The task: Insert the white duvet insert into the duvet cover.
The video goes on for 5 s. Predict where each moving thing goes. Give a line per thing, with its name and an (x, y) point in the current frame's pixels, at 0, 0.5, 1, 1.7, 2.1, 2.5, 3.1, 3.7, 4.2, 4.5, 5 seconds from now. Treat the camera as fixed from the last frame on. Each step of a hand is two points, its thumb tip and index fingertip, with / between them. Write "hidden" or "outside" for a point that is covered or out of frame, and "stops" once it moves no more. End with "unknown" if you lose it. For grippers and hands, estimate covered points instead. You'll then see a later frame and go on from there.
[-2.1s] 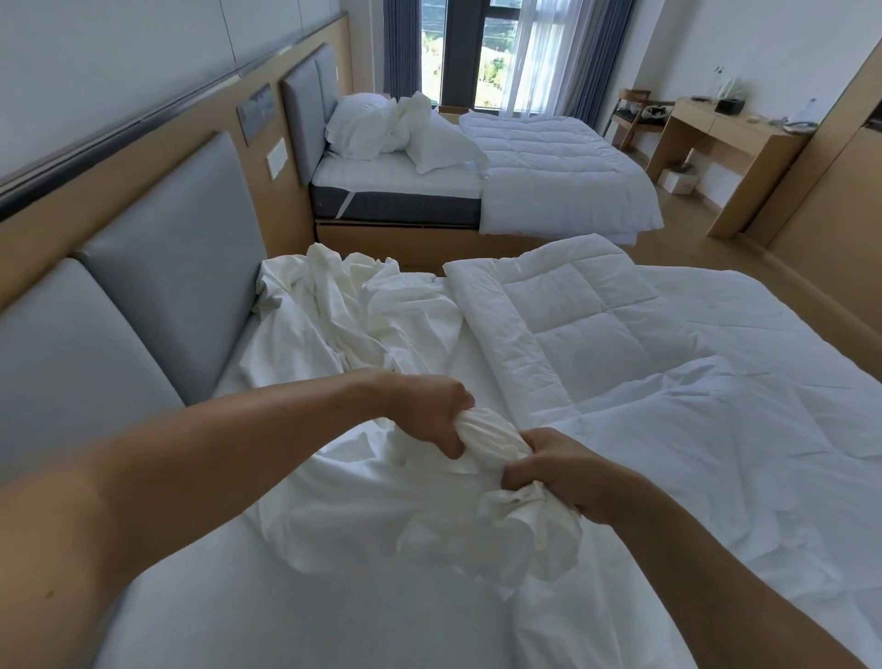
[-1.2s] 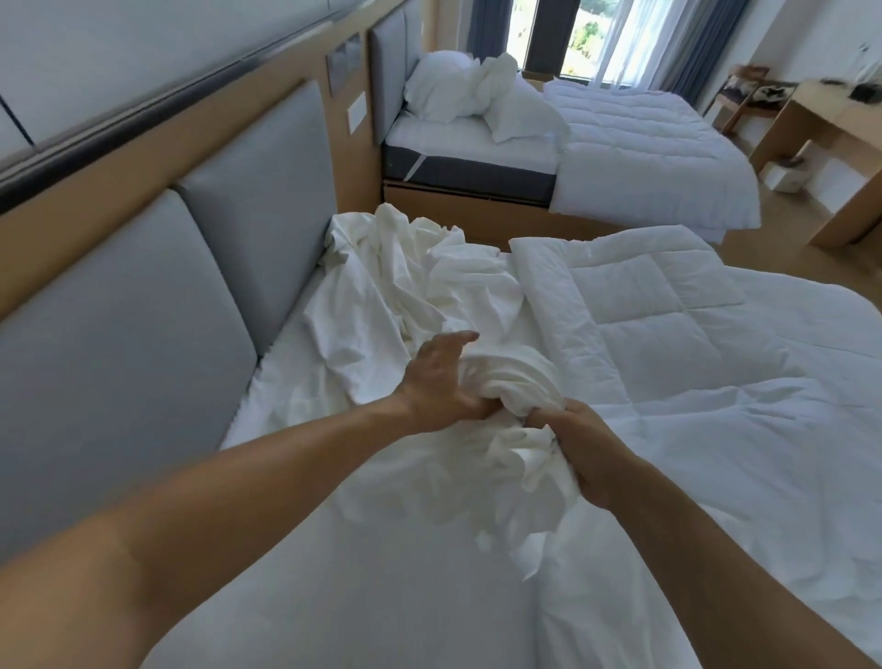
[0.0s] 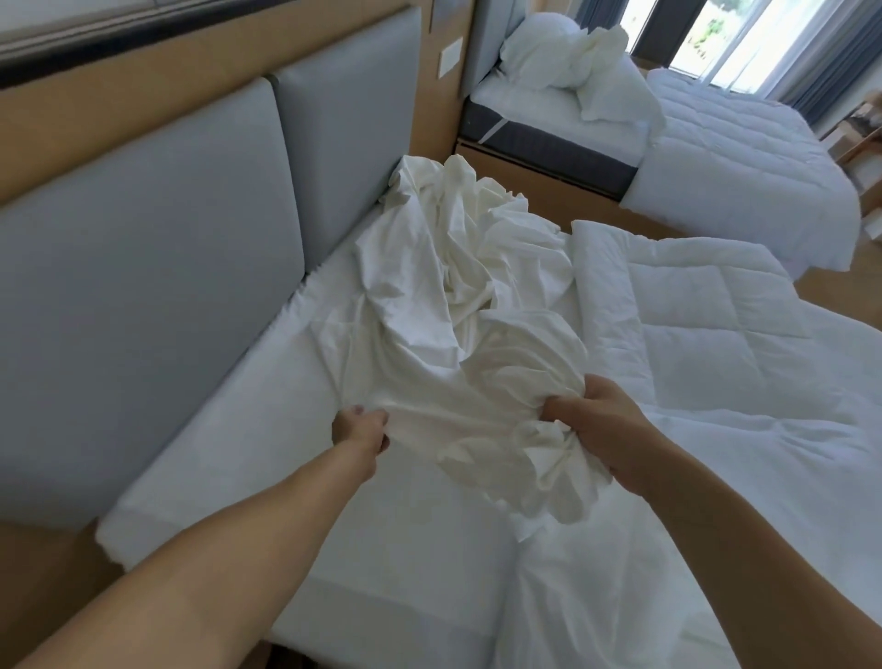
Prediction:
white duvet cover: (462, 338) (520, 355) (484, 406) (552, 369) (515, 332) (474, 306) (498, 312) (503, 324) (494, 322) (496, 318) (499, 312)
white quilted duvet insert: (724, 421) (801, 474) (833, 539) outside (844, 402) (827, 397) outside (880, 421) (873, 424) (874, 417) (878, 415)
left hand: (385, 419)/(373, 413) (528, 476)/(550, 473) (456, 555)/(469, 538) (619, 385)/(634, 361) (543, 346)/(561, 344) (529, 343)/(546, 334) (547, 323)/(571, 325) (546, 337)/(567, 332) (546, 371)/(559, 347) (546, 338)/(568, 334) (559, 349)/(570, 330)
right hand: (542, 414)/(531, 400) (587, 414)/(586, 404) (583, 490)/(585, 460) (642, 456)/(633, 411) (589, 375)/(590, 330) (552, 374)/(549, 354) (587, 354)/(576, 349) (590, 390)/(576, 372) (577, 402)/(572, 381) (592, 392)/(571, 364) (572, 363)/(577, 348)

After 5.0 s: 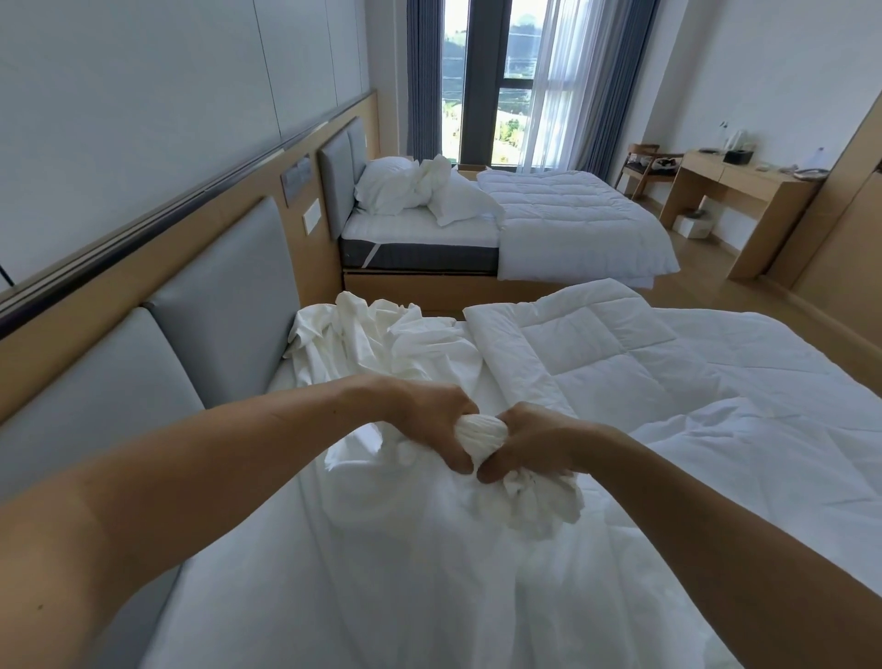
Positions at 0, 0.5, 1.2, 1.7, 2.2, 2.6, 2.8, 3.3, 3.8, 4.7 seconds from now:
left hand: (467, 467)/(471, 444) (455, 462)/(464, 424) (444, 451)/(461, 439) (456, 464)/(467, 448) (450, 447)/(463, 436) (451, 443)/(469, 430) (457, 439)/(470, 426) (462, 456)/(479, 439) (478, 478)/(489, 445) (471, 459)/(494, 443)
right hand: (480, 477)/(480, 459) (481, 480)/(461, 455) (494, 484)/(468, 467) (494, 499)/(486, 478) (498, 476)/(481, 465) (492, 481)/(474, 462) (492, 475)/(469, 453) (482, 488)/(480, 469) (516, 497)/(498, 477) (513, 498)/(505, 486)

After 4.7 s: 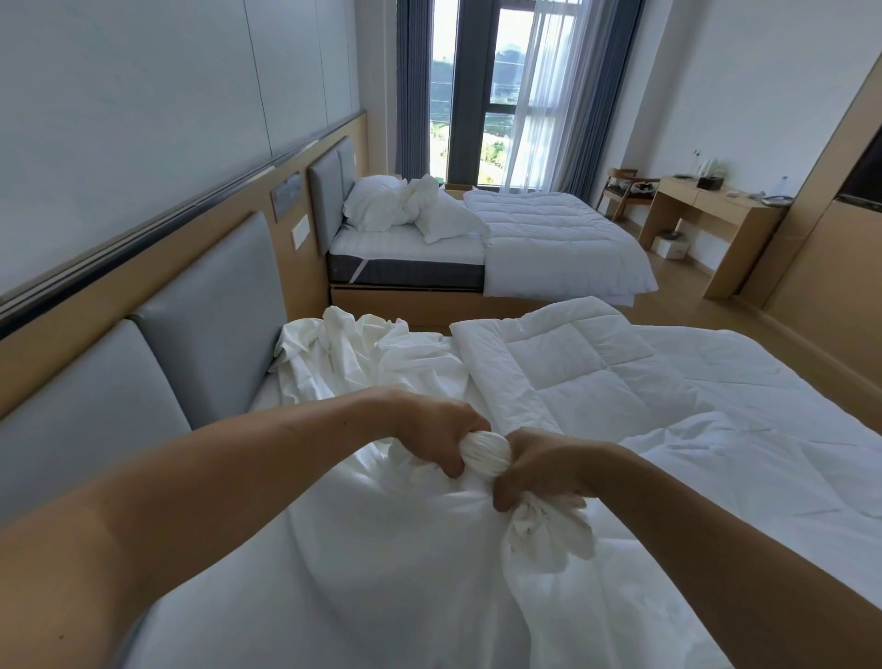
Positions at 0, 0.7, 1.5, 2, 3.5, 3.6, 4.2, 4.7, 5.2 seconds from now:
white duvet cover: (400, 469) (403, 474) (403, 473) (400, 465) (415, 461) (416, 455) (415, 453) (423, 438) (427, 437)
left hand: (458, 469)/(479, 453) (460, 483)/(480, 466) (467, 494)/(479, 473) (461, 463)/(477, 448) (463, 472)/(472, 463) (469, 465)/(474, 455) (472, 465)/(475, 448) (472, 424)/(473, 417) (479, 417)/(470, 407)
right hand: (497, 506)/(490, 495) (501, 516)/(492, 502) (500, 514)/(491, 505) (495, 498)/(471, 479) (497, 486)/(493, 420) (492, 472)/(493, 401) (489, 442)/(489, 397) (504, 408)/(521, 402) (505, 423)/(507, 424)

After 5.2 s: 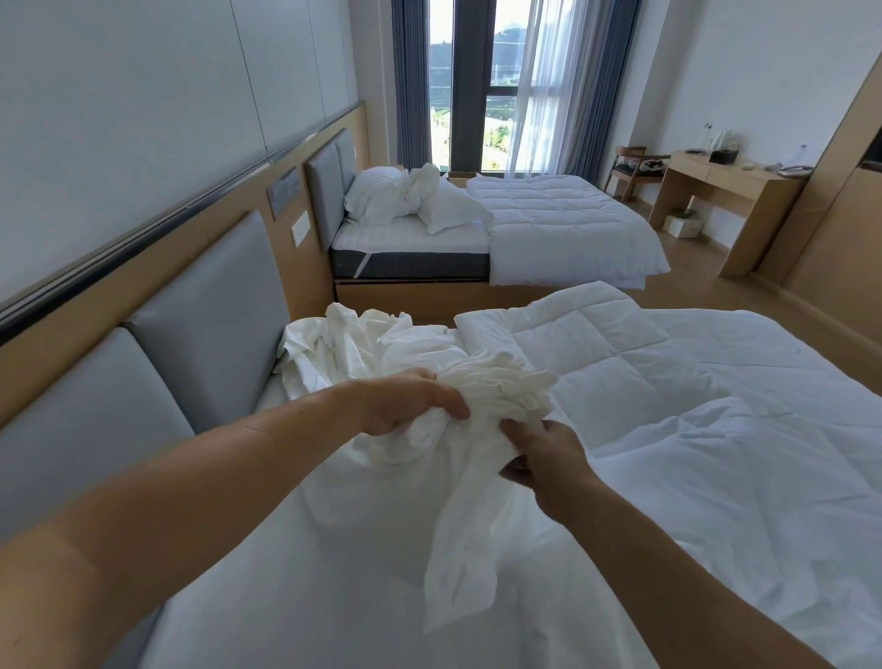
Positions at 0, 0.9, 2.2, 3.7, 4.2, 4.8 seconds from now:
white duvet cover: (420, 441) (440, 464) (443, 462) (440, 461) (428, 466) (424, 508)
white quilted duvet insert: (689, 435) (705, 449) (720, 446) (702, 438) (684, 460) (694, 473)
left hand: (472, 420)/(465, 408) (504, 447)/(502, 437) (520, 476)/(519, 452) (486, 460)/(512, 425) (481, 528)/(470, 518) (494, 492)/(478, 507)
right hand: (502, 424)/(505, 424) (527, 426)/(549, 403) (515, 469)/(526, 389) (515, 509)/(492, 484) (521, 535)/(506, 524) (510, 532)/(496, 510)

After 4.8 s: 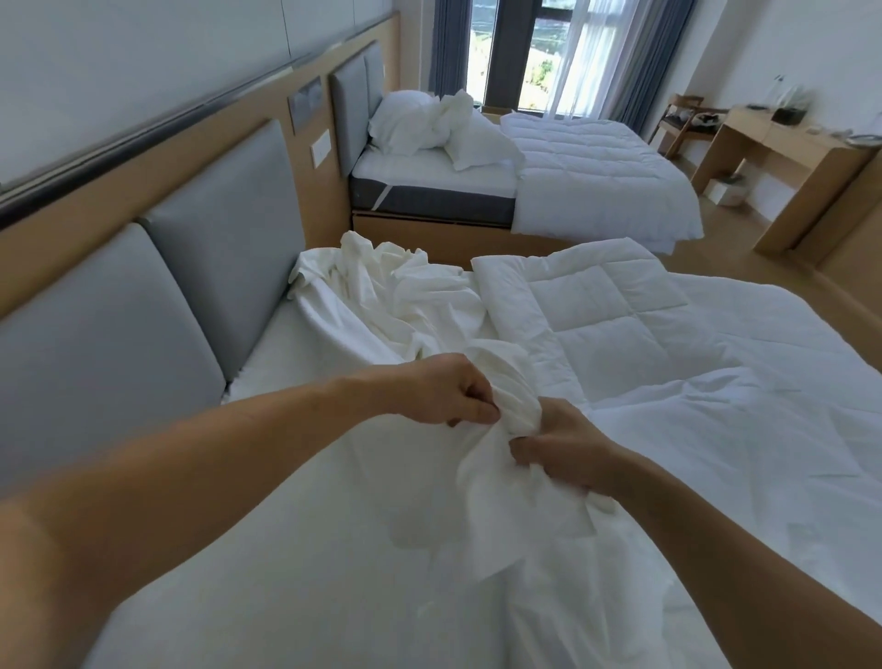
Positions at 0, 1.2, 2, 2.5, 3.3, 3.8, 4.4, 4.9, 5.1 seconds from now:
white duvet cover: (427, 421) (443, 381) (451, 391) (470, 391) (461, 380) (457, 377) (471, 379) (458, 368) (456, 369)
white quilted duvet insert: (703, 414) (709, 414) (722, 410) (745, 417) (724, 411) (724, 414) (738, 418) stops
left hand: (497, 414)/(480, 425) (489, 441)/(474, 443) (532, 452)/(527, 448) (534, 478)/(532, 454) (513, 448)/(508, 439) (502, 422)/(485, 436) (538, 423)/(520, 431) (536, 412)/(525, 416) (534, 421)/(518, 393)
right hand: (508, 451)/(497, 431) (542, 455)/(523, 439) (531, 466)/(523, 427) (564, 464)/(553, 418) (551, 452)/(530, 413) (557, 473)/(537, 438) (571, 470)/(545, 441) (551, 468)/(544, 444) (571, 456)/(565, 443)

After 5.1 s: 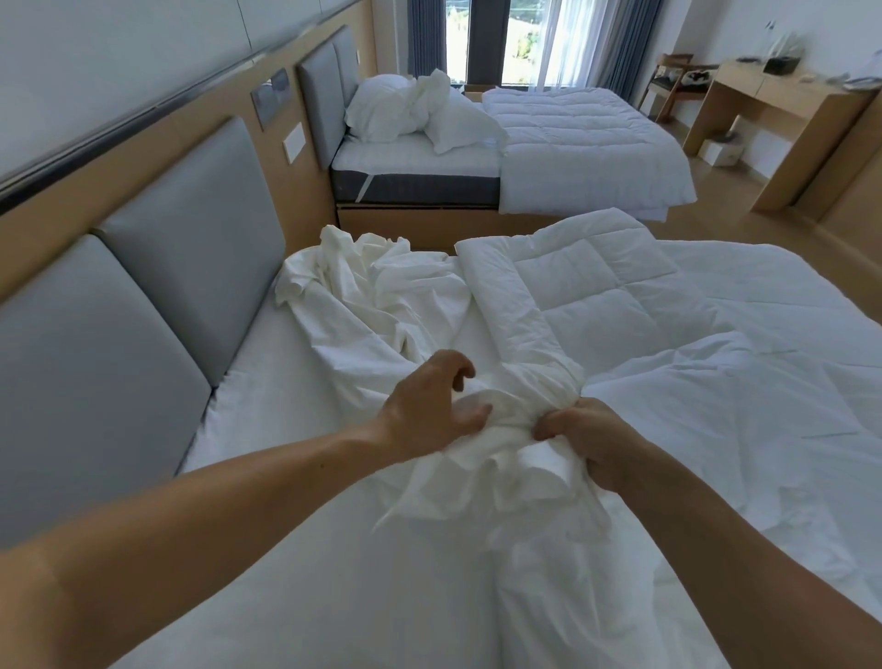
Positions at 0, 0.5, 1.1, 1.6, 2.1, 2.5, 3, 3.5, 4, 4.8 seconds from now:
white duvet cover: (413, 359) (423, 397) (434, 471) (477, 444) (499, 386) (475, 400) (465, 376) (470, 401) (464, 386) (483, 403)
white quilted duvet insert: (696, 386) (686, 396) (754, 496) (792, 463) (787, 407) (749, 404) (757, 409) (759, 388) (742, 391) (773, 412)
left hand: (492, 405)/(475, 378) (506, 479)/(497, 481) outside/(577, 668) (537, 528)/(540, 523) (560, 434)/(551, 431) (577, 477)/(557, 484) (576, 488)/(614, 397) (554, 393)/(564, 358) (551, 468)/(540, 480) (597, 479)/(603, 457)
right hand: (535, 439)/(531, 425) (516, 457)/(515, 439) (532, 574)/(527, 534) (594, 555)/(566, 510) (605, 477)/(587, 444) (609, 473)/(583, 453) (591, 492)/(568, 458) (580, 453)/(576, 430) (574, 438)/(567, 412) (590, 473)/(573, 456)

